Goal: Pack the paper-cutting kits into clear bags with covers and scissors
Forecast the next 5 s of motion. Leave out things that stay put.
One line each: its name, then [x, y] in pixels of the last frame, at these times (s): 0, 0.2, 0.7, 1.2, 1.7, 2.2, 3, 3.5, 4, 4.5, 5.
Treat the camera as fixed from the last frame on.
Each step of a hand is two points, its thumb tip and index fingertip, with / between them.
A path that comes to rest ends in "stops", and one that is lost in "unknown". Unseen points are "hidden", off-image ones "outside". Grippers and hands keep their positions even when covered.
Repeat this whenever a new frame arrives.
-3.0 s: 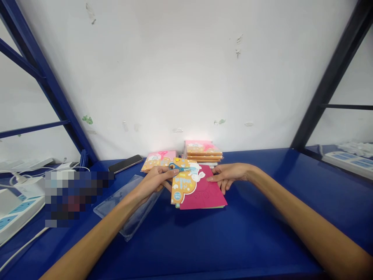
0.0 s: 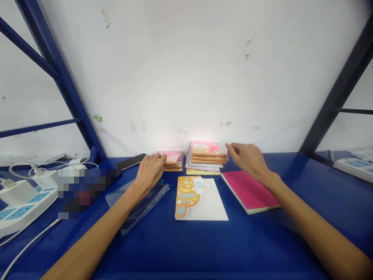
small pink scissors: [171, 155] [170, 152] [193, 156] [202, 155] [205, 151] [172, 173] hidden hidden hidden [172, 176] [172, 176]
light pink paper stack: [172, 157] [171, 154] [190, 162] [190, 165] [161, 140] [171, 149] [183, 163] [185, 164] [190, 166] [212, 153] [230, 139]
orange bunny cover card: [166, 161] [165, 158] [172, 161] [171, 162] [148, 152] [154, 155] [165, 160] [169, 161] [173, 162] [197, 153] [214, 134]
clear plastic bag: [169, 158] [169, 155] [183, 162] [184, 164] [159, 141] [166, 150] [176, 162] [178, 162] [183, 164] [165, 160] [169, 159]
left hand: [159, 164]/[164, 162] [156, 159]/[160, 158] [167, 165]/[169, 171] [164, 166]/[168, 171] [150, 152]/[144, 152] [157, 157]/[154, 158] [161, 163]/[165, 169] [163, 165]/[165, 171] [169, 172]/[171, 166] [157, 155]/[161, 155] [149, 166]/[160, 159]
right hand: [227, 146]/[232, 157] [216, 152]/[217, 157] [208, 157]/[202, 156] [202, 158]/[199, 158] [208, 154]/[209, 157] [175, 173]/[181, 167] [198, 160]/[197, 159] [204, 163]/[199, 161] [196, 162]/[193, 163] [218, 146]/[215, 144] [239, 137]/[238, 132]

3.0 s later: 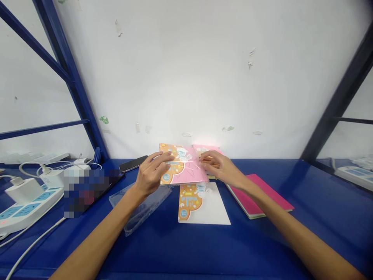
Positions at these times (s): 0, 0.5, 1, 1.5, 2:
light pink paper stack: [189, 166] [190, 167] [193, 169] [215, 158] [232, 144]
orange bunny cover card: [173, 163] [175, 164] [177, 165] [200, 157] [217, 139]
clear plastic bag: [182, 165] [183, 165] [187, 167] [170, 162] [172, 162]
left hand: [166, 166]/[170, 172] [168, 167]/[170, 173] [174, 174]/[176, 169] [162, 158]/[166, 158] [153, 169]/[164, 161]
right hand: [202, 164]/[201, 163] [207, 166]/[202, 164] [200, 166]/[196, 166] [221, 151]/[218, 149] [241, 142]/[240, 138]

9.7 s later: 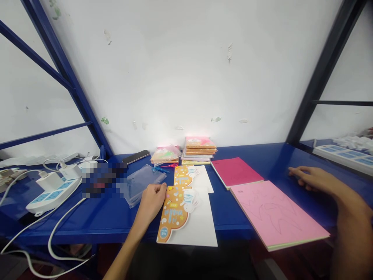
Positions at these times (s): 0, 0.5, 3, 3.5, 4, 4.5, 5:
light pink paper stack: [276, 212] [276, 212] [275, 214] [277, 219] [279, 226] [232, 224] [210, 186]
orange bunny cover card: [183, 215] [183, 215] [182, 211] [189, 209] [193, 210] [208, 221] [195, 194]
left hand: [166, 183]/[163, 200] [166, 183]/[163, 199] [179, 185]/[175, 193] [181, 184]/[177, 195] [184, 185]/[183, 195] [198, 191]/[197, 202] [188, 182]/[187, 179]
right hand: [287, 168]/[290, 176] [287, 169]/[290, 176] [306, 218]/[309, 202] unknown

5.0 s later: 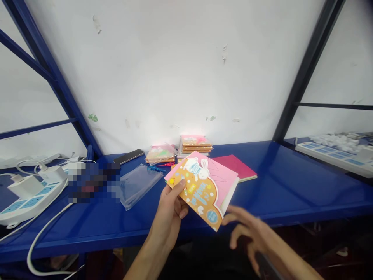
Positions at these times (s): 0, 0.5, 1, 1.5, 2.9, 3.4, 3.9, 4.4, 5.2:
light pink paper stack: [209, 183] [216, 163] [212, 172] [208, 190] [87, 158] [90, 158] [143, 167] [156, 172] [157, 172]
orange bunny cover card: [196, 191] [218, 185] [229, 180] [227, 194] [121, 148] [125, 151] [165, 171] [169, 178] [171, 176]
clear plastic bag: [161, 152] [161, 152] [161, 152] [161, 152] [161, 153] [166, 153] [203, 188] [217, 202] [215, 193]
left hand: [191, 179]/[188, 176] [209, 192]/[205, 179] [203, 189]/[194, 171] [212, 194]/[201, 177] [117, 161]/[101, 151] [119, 161]/[103, 149] [154, 173]/[145, 163] [164, 175]/[154, 168] [166, 174]/[156, 168]
right hand: [247, 223]/[221, 210] [229, 188]/[224, 184] [235, 163]/[231, 163] [215, 192]/[212, 192] [168, 157]/[167, 152] [172, 144]/[174, 148] [196, 158]/[183, 150] [200, 169]/[183, 162] [200, 164]/[185, 156]

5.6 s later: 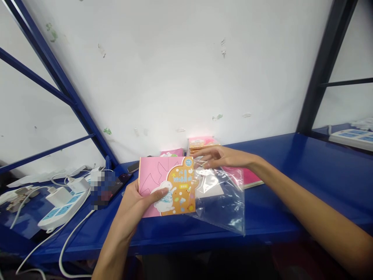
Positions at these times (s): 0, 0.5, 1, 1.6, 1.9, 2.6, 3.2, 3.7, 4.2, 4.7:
light pink paper stack: [164, 184] [164, 187] [165, 189] [169, 191] [178, 196] [175, 166] [178, 147] [180, 148] [185, 153] [189, 152]
orange bunny cover card: [178, 190] [177, 192] [179, 193] [181, 198] [188, 207] [181, 185] [173, 164] [173, 164] [177, 168] [182, 169]
clear plastic bag: [220, 196] [220, 198] [222, 200] [222, 204] [218, 206] [193, 188] [177, 176] [176, 177] [178, 174] [182, 173]
left hand: [171, 187]/[164, 179] [170, 189]/[164, 179] [170, 189]/[167, 181] [172, 195]/[169, 179] [180, 199]/[177, 184] [146, 177]/[149, 165] [170, 177]/[168, 170] [165, 178]/[163, 170] [168, 182]/[167, 170] [168, 187]/[171, 169]
right hand: [204, 167]/[189, 159] [204, 169]/[187, 157] [204, 169]/[188, 159] [203, 170]/[187, 161] [201, 175]/[182, 160] unknown

